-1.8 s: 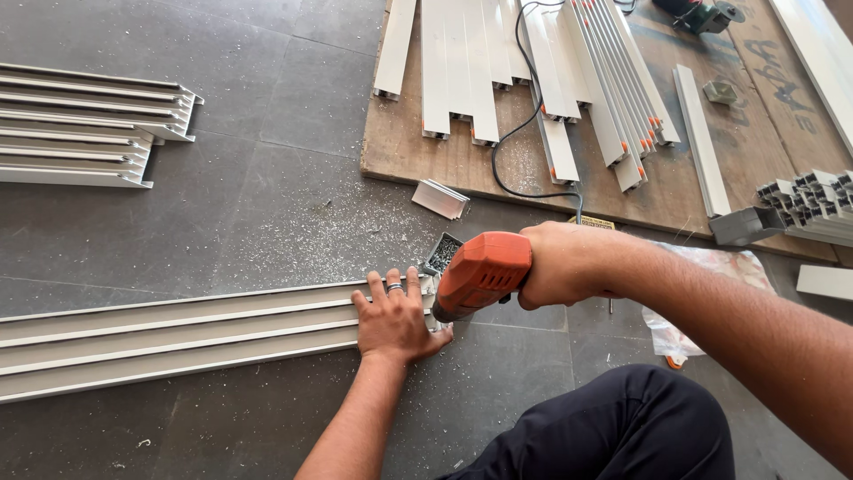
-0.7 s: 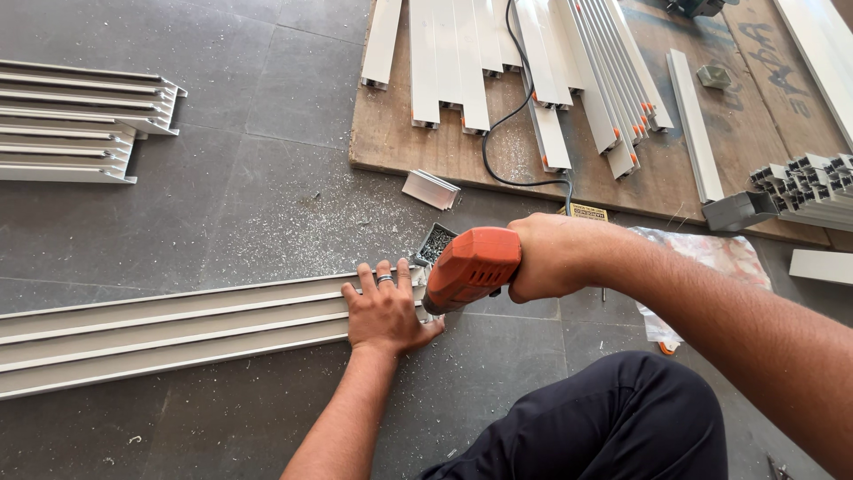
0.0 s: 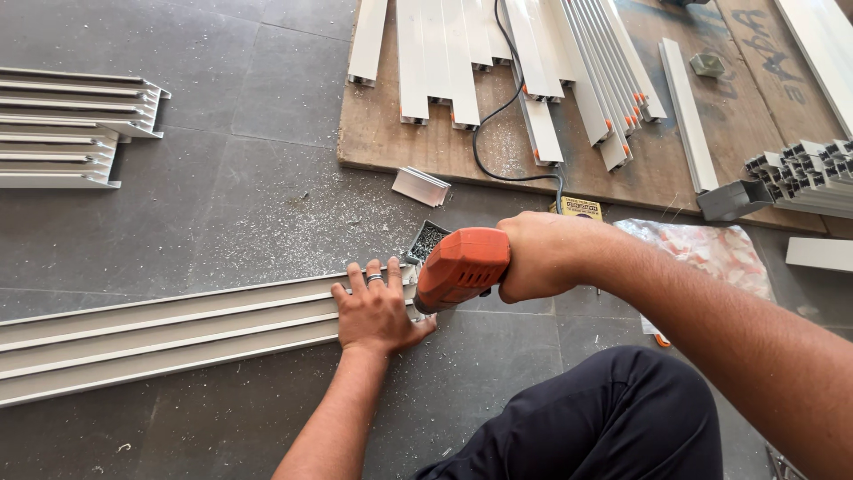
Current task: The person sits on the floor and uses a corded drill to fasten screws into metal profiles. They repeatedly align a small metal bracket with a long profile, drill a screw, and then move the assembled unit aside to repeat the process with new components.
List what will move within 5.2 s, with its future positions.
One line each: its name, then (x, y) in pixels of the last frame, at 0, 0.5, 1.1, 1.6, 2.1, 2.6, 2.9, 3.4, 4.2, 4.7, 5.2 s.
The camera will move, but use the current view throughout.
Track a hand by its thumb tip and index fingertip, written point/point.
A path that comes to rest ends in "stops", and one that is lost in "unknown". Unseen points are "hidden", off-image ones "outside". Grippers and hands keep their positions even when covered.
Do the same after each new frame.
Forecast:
orange corded drill: (462, 267) (464, 268) (461, 265) (459, 263) (458, 266) (458, 264) (456, 265) (453, 266) (451, 270) (457, 265) (446, 256)

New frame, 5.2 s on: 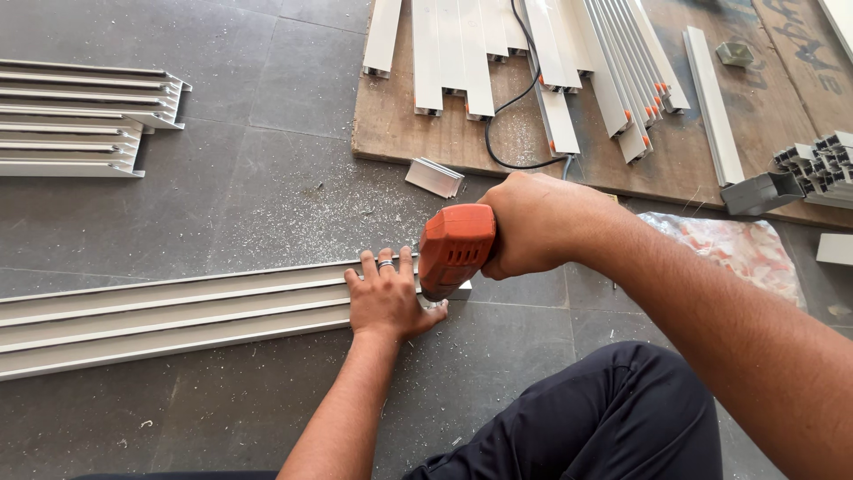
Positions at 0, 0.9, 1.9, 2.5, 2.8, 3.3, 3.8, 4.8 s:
orange corded drill: (457, 248) (461, 246) (463, 241) (463, 249) (462, 244) (454, 249) (442, 271) (515, 244)
left hand: (441, 311)/(400, 249) (441, 312)/(400, 250) (441, 312)/(400, 249) (441, 312)/(399, 249) (440, 310)/(399, 248) (439, 312)/(398, 248) (438, 316)/(399, 246) (316, 289)/(265, 257)
right hand: (495, 278)/(491, 248) (498, 280)/(489, 254) (501, 279)/(498, 259) (514, 276)/(521, 273) (514, 275)/(519, 271) (507, 276)/(511, 262) (505, 278)/(502, 270) (553, 277)/(545, 241)

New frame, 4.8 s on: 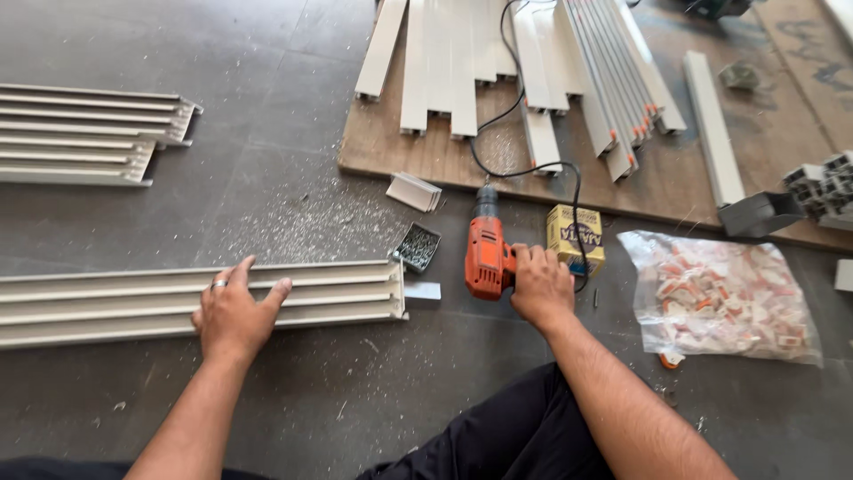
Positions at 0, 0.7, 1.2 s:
long grooved metal profile: (203, 301) (140, 302) (81, 301)
left hand: (290, 288)/(248, 258) (196, 281)/(161, 262) (226, 272)/(190, 251)
right hand: (525, 286)/(517, 250) (528, 296)/(527, 253) (505, 283)/(525, 243)

